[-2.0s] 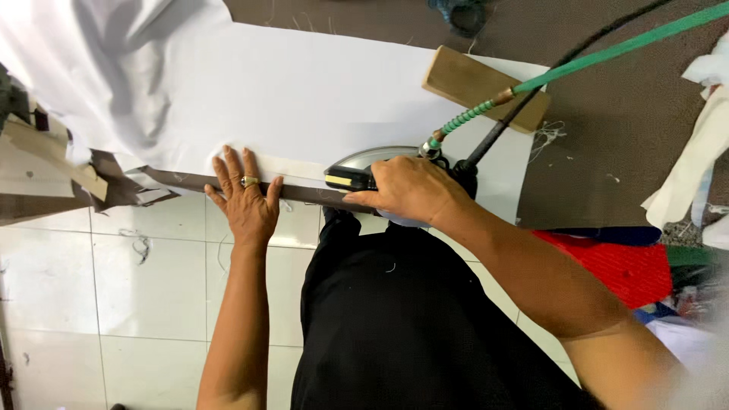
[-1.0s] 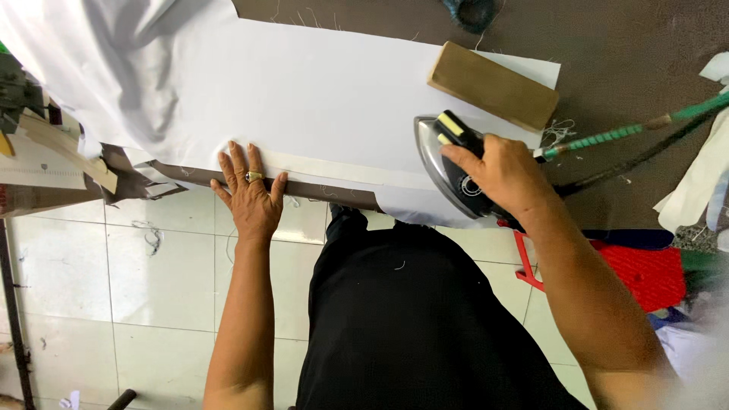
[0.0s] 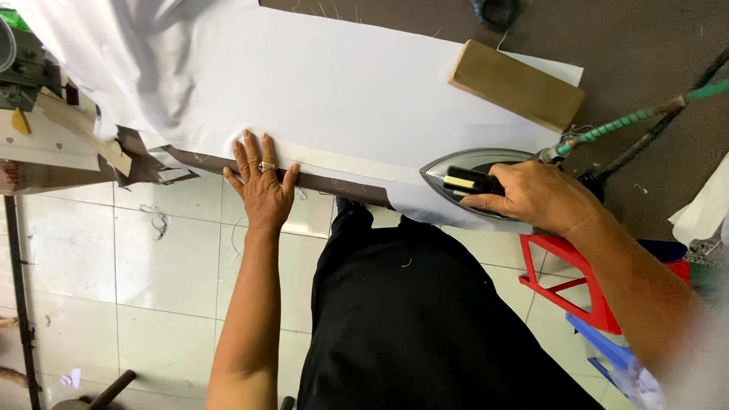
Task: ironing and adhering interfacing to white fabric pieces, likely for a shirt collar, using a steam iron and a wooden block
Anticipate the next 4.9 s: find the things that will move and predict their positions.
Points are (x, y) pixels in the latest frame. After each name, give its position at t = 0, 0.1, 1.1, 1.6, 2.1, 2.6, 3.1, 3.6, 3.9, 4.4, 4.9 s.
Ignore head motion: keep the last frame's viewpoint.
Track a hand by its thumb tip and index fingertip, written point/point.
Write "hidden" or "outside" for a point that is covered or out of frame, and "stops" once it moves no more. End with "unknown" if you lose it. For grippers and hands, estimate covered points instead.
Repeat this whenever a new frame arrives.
steam iron with black handle: (496, 184) (479, 183) (379, 175) (353, 173) (318, 167) (296, 159) stops
left hand: (299, 167)/(266, 136) (298, 167)/(266, 136) (298, 168)/(263, 137) (253, 150)/(227, 125) (238, 145)/(210, 122) stops
right hand: (468, 199)/(502, 194) (448, 202)/(480, 193) (330, 190)/(374, 177) (300, 179)/(348, 169) (256, 167)/(307, 163) (230, 159)/(284, 156) stops

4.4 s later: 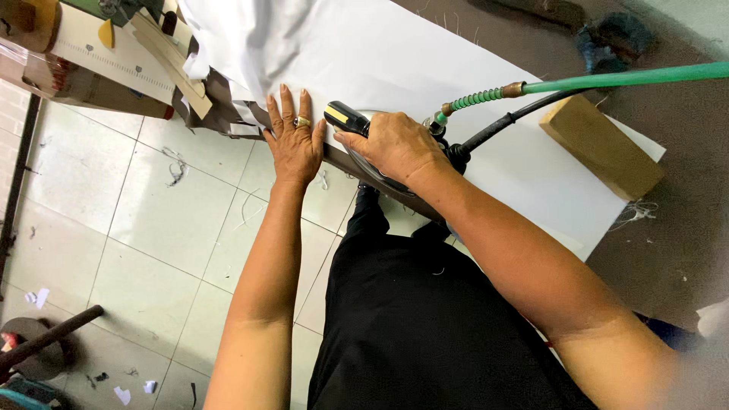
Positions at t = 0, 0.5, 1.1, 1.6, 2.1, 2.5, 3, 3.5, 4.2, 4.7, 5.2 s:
steam iron with black handle: (393, 150) (392, 151) (392, 150) (392, 149) (392, 149) (449, 183) (483, 203) (482, 203) (462, 193) (435, 177) (426, 171)
right hand: (334, 130)/(374, 142) (334, 131)/(375, 142) (334, 131)/(374, 143) (336, 128)/(375, 142) (336, 130)/(376, 144) (398, 172)/(436, 182) (444, 194)/(478, 198) (440, 194)/(475, 198) (416, 177)/(454, 187) (384, 161)/(426, 172) (374, 152)/(416, 160)

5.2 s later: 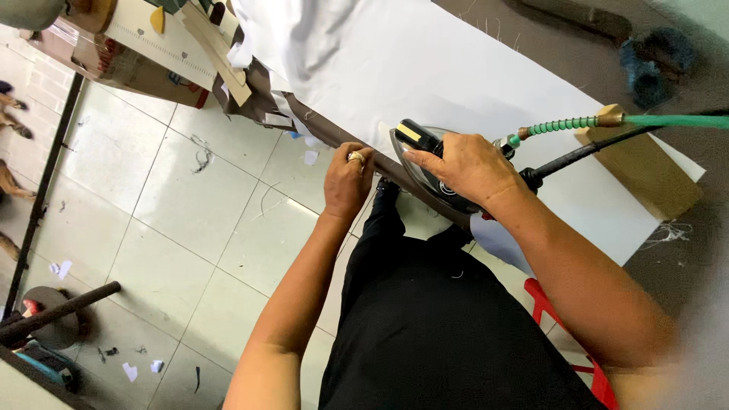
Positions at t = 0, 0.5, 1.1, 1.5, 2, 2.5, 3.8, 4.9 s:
steam iron with black handle: (458, 171) (479, 186) (480, 187) (481, 188) (481, 188) (479, 185) (413, 144) (415, 143)
left hand: (370, 154)/(370, 157) (380, 155)/(376, 155) (387, 153)/(383, 159) (380, 153)/(376, 155) (382, 151)/(378, 156) (294, 142)/(292, 153) (346, 119)/(331, 91) (347, 120)/(331, 92)
right hand: (409, 148)/(448, 160) (431, 167)/(471, 183) (432, 167)/(471, 181) (431, 166)/(471, 181) (432, 165)/(469, 178) (432, 165)/(468, 180) (354, 115)/(396, 133) (358, 117)/(393, 133)

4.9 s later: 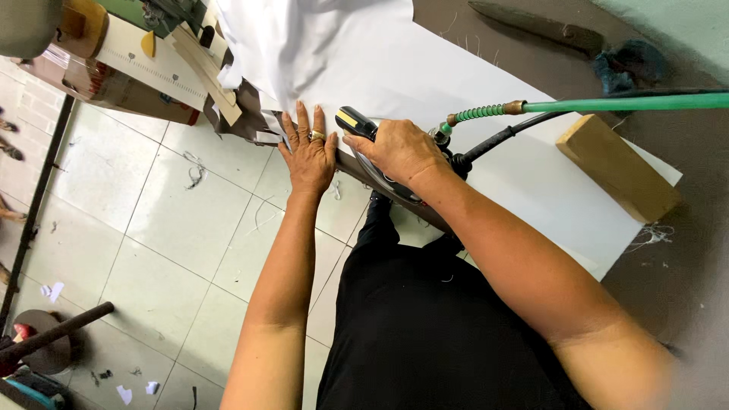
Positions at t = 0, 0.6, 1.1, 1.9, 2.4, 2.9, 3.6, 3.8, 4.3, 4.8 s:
steam iron with black handle: (401, 157) (401, 157) (400, 157) (401, 157) (401, 156) (400, 156) (401, 156) (401, 157) (401, 157) (418, 168)
right hand: (345, 134)/(380, 148) (345, 134)/(380, 149) (345, 133)/(380, 146) (345, 134)/(379, 147) (345, 134)/(380, 148) (346, 134)/(380, 148) (346, 134)/(380, 147) (346, 134)/(380, 148) (346, 133)/(381, 149) (363, 150)/(400, 164)

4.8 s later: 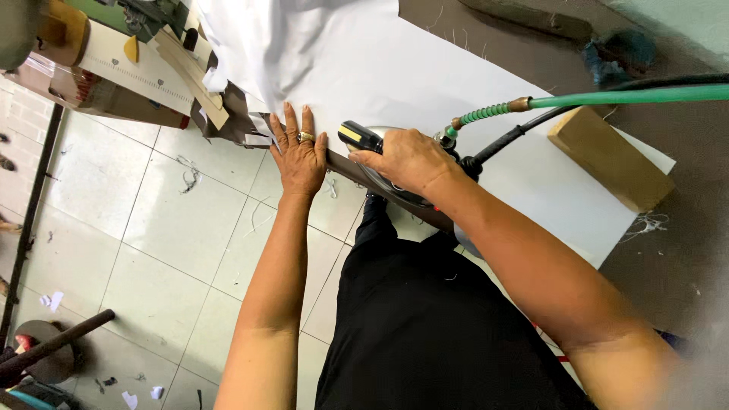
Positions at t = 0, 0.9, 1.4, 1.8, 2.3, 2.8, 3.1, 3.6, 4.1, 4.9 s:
steam iron with black handle: (408, 166) (535, 226) (565, 245) (562, 246) (519, 228) (421, 167) (403, 136) (400, 130) (397, 138) (394, 143)
rectangular wooden block: (611, 161) (611, 161) (591, 145) (418, 185) (372, 126) (333, 81) stops
left hand: (325, 136)/(307, 108) (524, 123)/(530, 93) (586, 177)/(637, 138) (426, 207)/(449, 181) (382, 153)/(396, 118) (352, 104)/(352, 56) (349, 90)/(351, 56) stops
right hand: (352, 150)/(390, 163) (484, 235)/(517, 225) (524, 246)/(549, 247) (521, 249)/(550, 251) (476, 230)/(505, 229) (378, 169)/(403, 162) (368, 141)/(386, 134) (368, 133)/(383, 136) (366, 133)/(380, 143) (373, 141)/(381, 150)

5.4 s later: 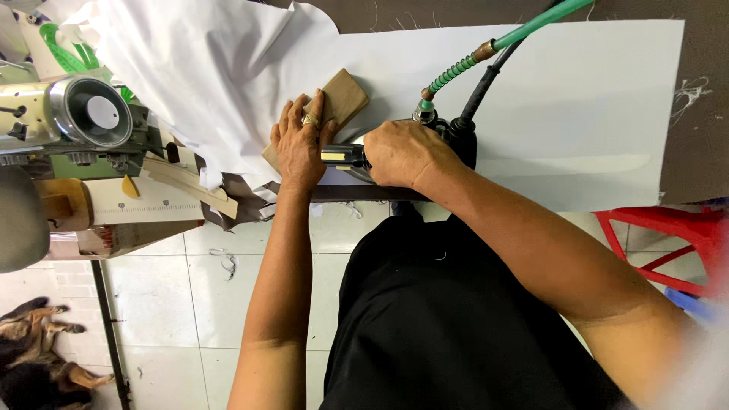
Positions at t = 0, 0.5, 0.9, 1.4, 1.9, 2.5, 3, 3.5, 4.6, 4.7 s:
steam iron with black handle: (401, 154) (396, 158) (398, 159) (399, 163) (397, 163) (469, 155) (499, 154) (562, 139) (698, 149) (705, 148)
rectangular wooden block: (316, 123) (314, 121) (314, 121) (313, 121) (314, 122) (315, 120) (357, 167) (422, 163) (547, 163) (538, 166)
left hand: (333, 122)/(320, 92) (332, 124)/(319, 93) (333, 124)/(320, 93) (331, 123)/(319, 92) (332, 123)/(319, 92) (339, 133)/(320, 90) (375, 192)/(384, 152) (436, 190)/(454, 152) (553, 189)/(587, 153) (546, 192)/(575, 158)
right hand: (377, 164)/(390, 165) (371, 169)/(383, 165) (372, 173)/(381, 167) (374, 177)/(385, 174) (373, 171)/(382, 171) (437, 148)/(455, 150) (474, 139)/(492, 143) (545, 117)/(555, 124) (696, 120)/(706, 135) (700, 117)/(714, 140)

